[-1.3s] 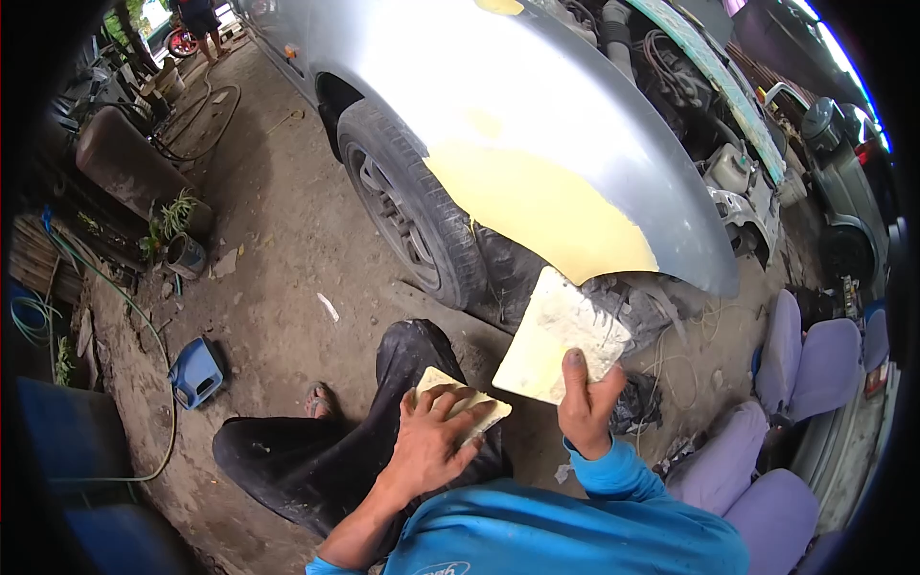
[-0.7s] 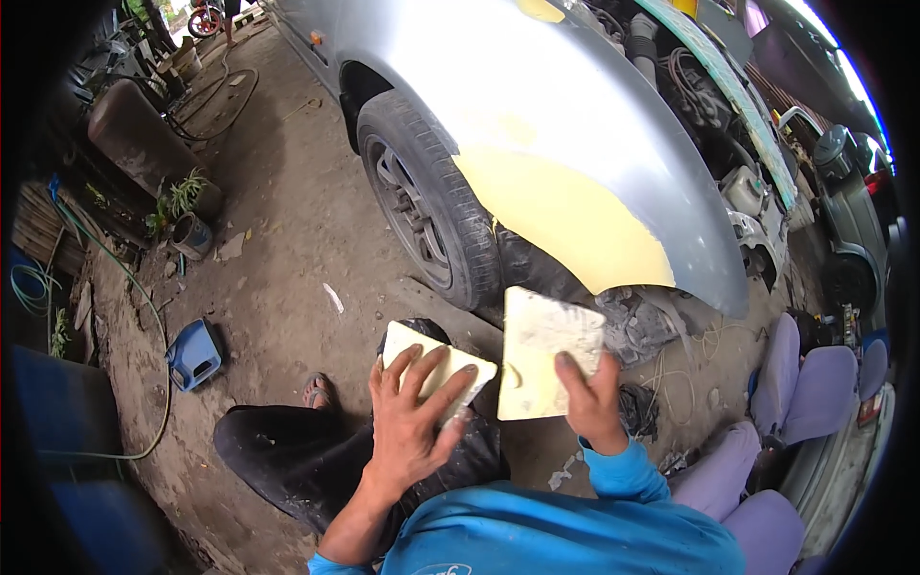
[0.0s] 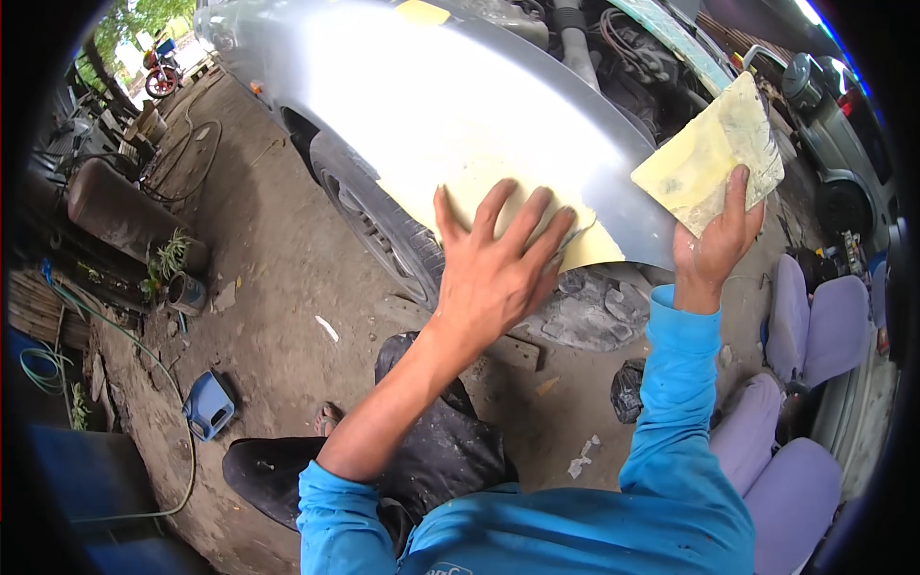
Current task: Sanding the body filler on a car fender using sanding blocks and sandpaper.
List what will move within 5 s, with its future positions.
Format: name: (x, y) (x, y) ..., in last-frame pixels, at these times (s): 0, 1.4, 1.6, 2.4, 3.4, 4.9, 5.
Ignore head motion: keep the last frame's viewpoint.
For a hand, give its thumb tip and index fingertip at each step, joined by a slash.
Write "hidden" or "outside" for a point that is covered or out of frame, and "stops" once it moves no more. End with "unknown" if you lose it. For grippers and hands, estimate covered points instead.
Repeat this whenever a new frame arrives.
small yellow filler spreader: (529, 216) (532, 226) (546, 225) (439, 359) (511, 295) (521, 244) (527, 247)
large stained filler mixing plate: (710, 158) (707, 157) (708, 161) (745, 190) (667, 220) (440, 29) (438, 28)
left hand: (546, 261)/(570, 211) (544, 296)/(579, 250) (563, 295)/(594, 249) (400, 384)/(442, 348) (542, 388)/(543, 284) (553, 279)/(513, 205) (559, 282)/(521, 208)
right hand: (742, 168)/(742, 140) (739, 173)/(740, 143) (739, 175)/(735, 145) (721, 220)/(763, 198) (684, 238)/(688, 215) (450, 15)/(445, 27) (450, 12)/(445, 26)

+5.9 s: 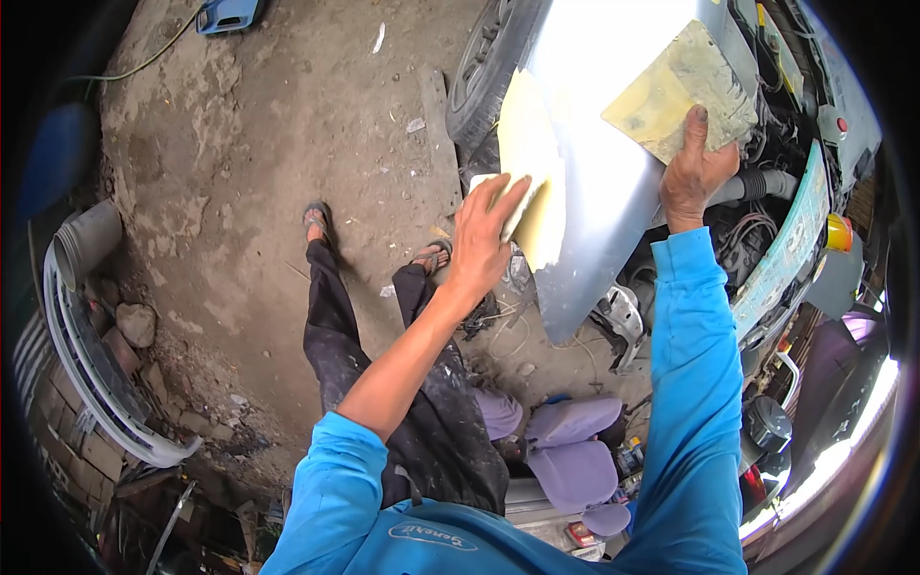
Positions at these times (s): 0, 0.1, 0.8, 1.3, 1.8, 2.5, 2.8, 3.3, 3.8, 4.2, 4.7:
small yellow filler spreader: (510, 198) (512, 193) (508, 211) (519, 188) (526, 214) (489, 301) (488, 237) (466, 300) (468, 333) (511, 166) (524, 232)
large stained filler mixing plate: (681, 98) (678, 93) (683, 101) (679, 98) (679, 94) (687, 99) (684, 97) (635, 204) (602, 353) (558, 366) (565, 370)
left hand: (493, 237)/(525, 187) (503, 231)/(526, 176) (507, 247)/(525, 195) (512, 214)/(541, 165) (508, 245)/(555, 207) (476, 328)/(514, 300) (488, 255)/(503, 207) (471, 329)/(489, 277) (452, 346)/(495, 323) (497, 188)/(522, 141) (501, 254)/(544, 220)
right hand: (699, 105)/(695, 91) (699, 104)/(696, 91) (698, 106)/(705, 91) (697, 104)/(693, 92) (698, 104)/(694, 91) (702, 103)/(701, 94) (697, 104)/(705, 90) (633, 199)/(627, 184) (613, 358)/(607, 329) (576, 370)/(572, 345) (581, 374)/(575, 349)

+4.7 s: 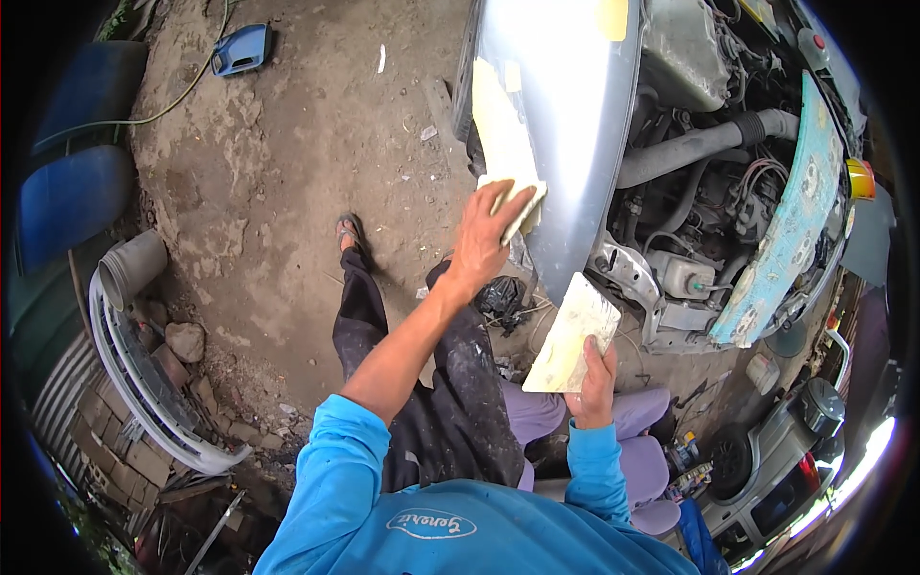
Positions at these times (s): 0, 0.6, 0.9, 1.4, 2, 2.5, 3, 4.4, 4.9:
small yellow filler spreader: (515, 204) (476, 353) (384, 388) (141, 400) (36, 330) hidden hidden hidden hidden
large stained filler mixing plate: (574, 336) (551, 335) (554, 318) (55, 381) hidden (58, 234) hidden hidden hidden
left hand: (499, 229)/(529, 189) (470, 371)/(480, 326) (382, 415)/(396, 372) (192, 424)/(138, 422) unknown
right hand: (589, 339)/(583, 315) (549, 345)/(566, 317) (570, 339)/(577, 300) (78, 468)/(106, 395) unknown

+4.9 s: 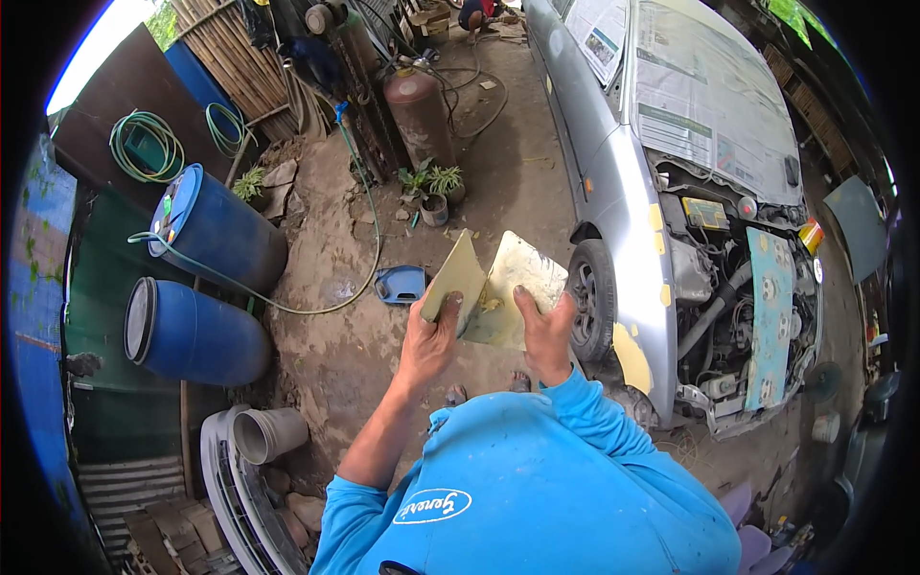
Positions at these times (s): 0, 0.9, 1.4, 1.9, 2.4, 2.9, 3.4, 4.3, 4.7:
small yellow filler spreader: (454, 282) (464, 317) (489, 295) (505, 383) (585, 483) outside outside hidden hidden
large stained filler mixing plate: (515, 292) (529, 247) (537, 330) (524, 408) (566, 501) outside outside hidden hidden
left hand: (453, 294)/(460, 279) (458, 339)/(464, 303) (476, 312)/(495, 288) (505, 382)/(509, 387) (583, 493)/(614, 466) outside outside outside outside
right hand: (520, 288)/(524, 276) (535, 244)/(531, 231) (542, 316)/(530, 316) (518, 420)/(537, 401) (568, 514)/(563, 508) outside outside outside outside

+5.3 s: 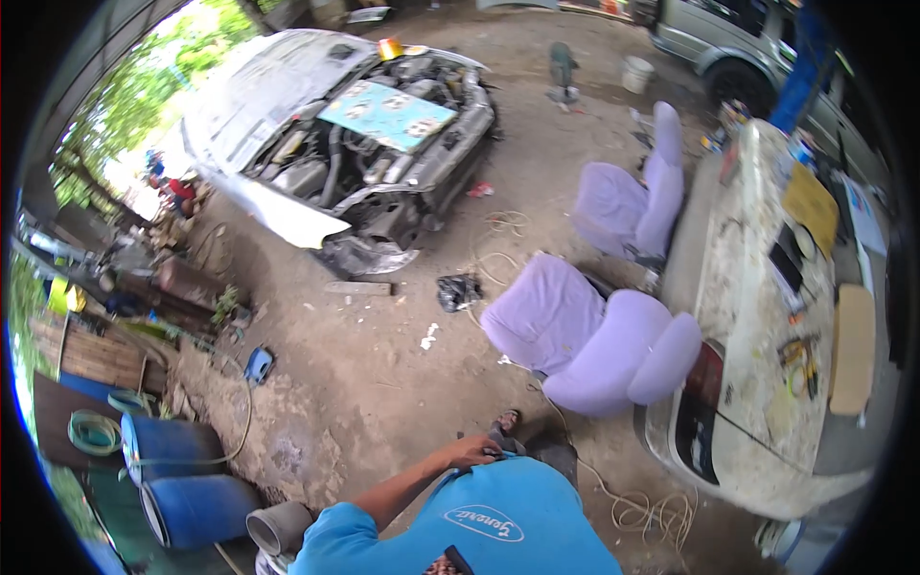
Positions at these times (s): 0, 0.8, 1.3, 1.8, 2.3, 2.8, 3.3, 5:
black mesh zip pouch: hidden hidden hidden (577, 544) (633, 493) (684, 506) (751, 473) (810, 442)
left hand: (491, 461)/(499, 451) (491, 456)/(487, 451) (486, 455)/(478, 452) (488, 441)/(496, 431) (653, 444)/(662, 478) (713, 460)/(712, 485) (774, 432)/(768, 451) (822, 444)/(826, 442)
right hand: (582, 476)/(585, 470) (593, 445)/(596, 437) (602, 481)/(607, 472) (577, 564)/(593, 554) (600, 542)/(609, 525) (728, 524)/(742, 508) (782, 490)/(784, 487) (812, 457)/(814, 453)

